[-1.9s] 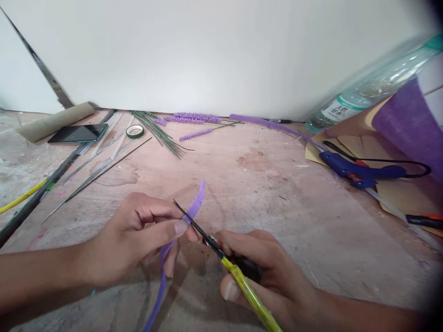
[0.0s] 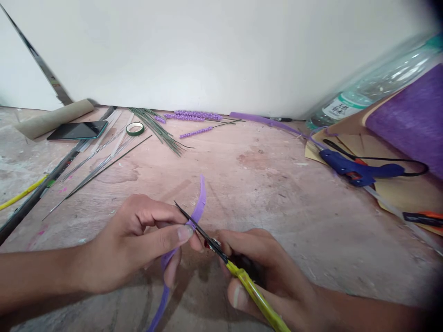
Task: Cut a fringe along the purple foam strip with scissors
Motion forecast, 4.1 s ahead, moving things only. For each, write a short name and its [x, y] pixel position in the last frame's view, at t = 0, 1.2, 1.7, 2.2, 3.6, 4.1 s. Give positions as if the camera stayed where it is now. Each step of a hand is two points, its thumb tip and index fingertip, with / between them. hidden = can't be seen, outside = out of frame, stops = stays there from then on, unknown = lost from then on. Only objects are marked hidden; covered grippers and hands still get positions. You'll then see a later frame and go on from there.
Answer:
purple foam strip: [173, 248] [145, 235] [153, 208] [153, 208] [140, 209] [139, 213]
scissors with yellow and red handles: [228, 262] [214, 195] [244, 187] [244, 187] [230, 214] [233, 186]
left hand: [197, 230]/[203, 256] [173, 189]/[179, 184] [234, 278]/[272, 284] unknown
right hand: [224, 299]/[201, 272] [220, 193]/[224, 196] [133, 173]/[136, 161] [176, 164]/[173, 179] [212, 224]/[225, 209] [217, 203]/[230, 194]

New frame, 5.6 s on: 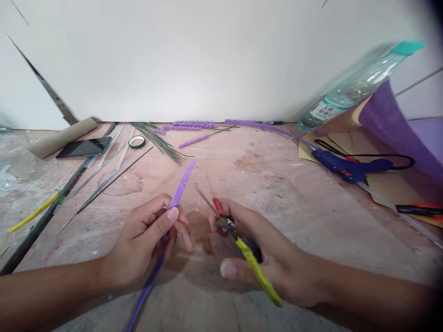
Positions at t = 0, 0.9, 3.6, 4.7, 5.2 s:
purple foam strip: [166, 236] [166, 231] [180, 235] [181, 237] [179, 230]
scissors with yellow and red handles: [237, 239] [214, 205] [219, 268] [220, 266] [219, 257]
left hand: [182, 207]/[184, 222] [177, 205]/[183, 221] [186, 238]/[197, 265] [189, 237]/[203, 267] [183, 235]/[201, 253]
right hand: [211, 259]/[217, 235] [194, 220]/[215, 216] [202, 301]/[218, 290] [206, 305]/[194, 293] [206, 289]/[225, 289]

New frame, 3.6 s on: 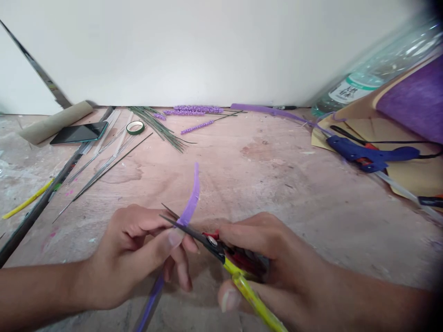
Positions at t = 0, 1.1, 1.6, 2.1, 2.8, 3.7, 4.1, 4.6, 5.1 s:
purple foam strip: [181, 224] [182, 226] [180, 220] [181, 218] [179, 214] [177, 222] [178, 224] [178, 222] [179, 218]
scissors with yellow and red handles: [225, 261] [228, 260] [227, 250] [218, 245] [217, 241] [219, 260] [219, 258] [218, 254] [215, 255]
left hand: [188, 228]/[200, 257] [191, 227]/[206, 260] [185, 225]/[204, 244] [186, 219]/[193, 249] [181, 217]/[195, 242] [189, 227]/[185, 263] [187, 228]/[186, 262] [186, 226]/[189, 256] [182, 222]/[198, 248]
right hand: [205, 296]/[222, 281] [212, 305]/[196, 285] [212, 287]/[230, 283] [208, 269]/[191, 271] [199, 264]/[213, 273] [207, 304]/[202, 290] [210, 296]/[202, 302] [208, 290]/[204, 288] [197, 283]/[231, 276]

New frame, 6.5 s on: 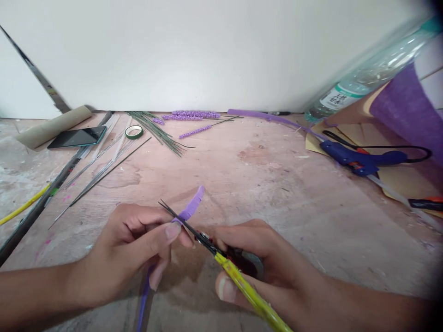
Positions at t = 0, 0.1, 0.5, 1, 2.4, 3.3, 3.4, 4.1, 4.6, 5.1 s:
left hand: [183, 223]/[190, 253] [184, 227]/[189, 257] [182, 224]/[187, 250] [183, 228]/[195, 256] [183, 225]/[191, 252] [180, 224]/[191, 251] [179, 225]/[192, 253] [180, 229]/[190, 257] [181, 230]/[188, 263] [186, 227]/[192, 254]
right hand: [203, 284]/[201, 284] [204, 285]/[201, 287] [200, 276]/[208, 285] [198, 287]/[230, 276] [196, 285]/[208, 278] [197, 275]/[234, 270] [197, 276]/[230, 270] [197, 296]/[226, 282] [199, 300]/[210, 283] [201, 290]/[201, 287]

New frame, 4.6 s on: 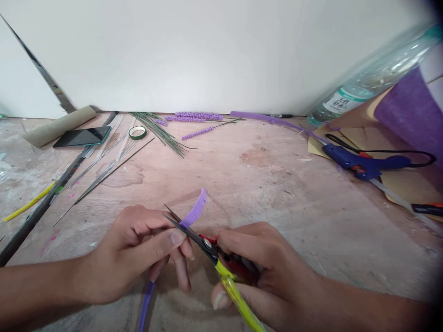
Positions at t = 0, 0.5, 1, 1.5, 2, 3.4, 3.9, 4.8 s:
purple foam strip: [183, 225] [182, 221] [180, 220] [181, 216] [181, 222] [182, 219] [184, 222] [178, 216]
scissors with yellow and red handles: [218, 264] [217, 255] [218, 249] [215, 253] stops
left hand: [185, 229]/[191, 262] [189, 227]/[195, 253] [186, 220]/[197, 243] [185, 220]/[185, 253] [187, 223]/[195, 249] [184, 222]/[194, 250] [187, 225]/[193, 256] [181, 217]/[190, 239]
right hand: [201, 297]/[212, 282] [204, 288]/[203, 286] [207, 276]/[234, 280] [197, 274]/[234, 272] [200, 283]/[215, 280] [196, 280]/[221, 278] [197, 279]/[210, 277] [196, 274]/[233, 273]

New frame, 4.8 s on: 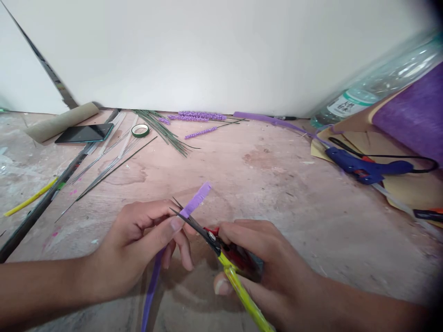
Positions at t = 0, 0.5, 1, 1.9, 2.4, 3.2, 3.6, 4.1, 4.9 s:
purple foam strip: [182, 216] [185, 217] [186, 221] [183, 216] [184, 218] [187, 219] [187, 235] [189, 230] [185, 227]
scissors with yellow and red handles: [221, 255] [219, 255] [221, 256] [220, 255] [220, 255] [228, 252] [235, 285] [228, 269] [226, 266]
left hand: [186, 216]/[194, 239] [185, 221]/[193, 248] [189, 225]/[198, 249] [185, 219]/[195, 243] [188, 219]/[199, 242] [199, 224]/[207, 256] [199, 240]/[201, 274] [193, 233]/[198, 266] [196, 230]/[195, 264]
right hand: [201, 274]/[237, 274] [202, 279]/[227, 276] [204, 287]/[220, 280] [201, 278]/[235, 276] [207, 285]/[219, 276] [214, 282]/[244, 281] outside/[250, 301] [207, 305]/[240, 283] [207, 297]/[231, 293]

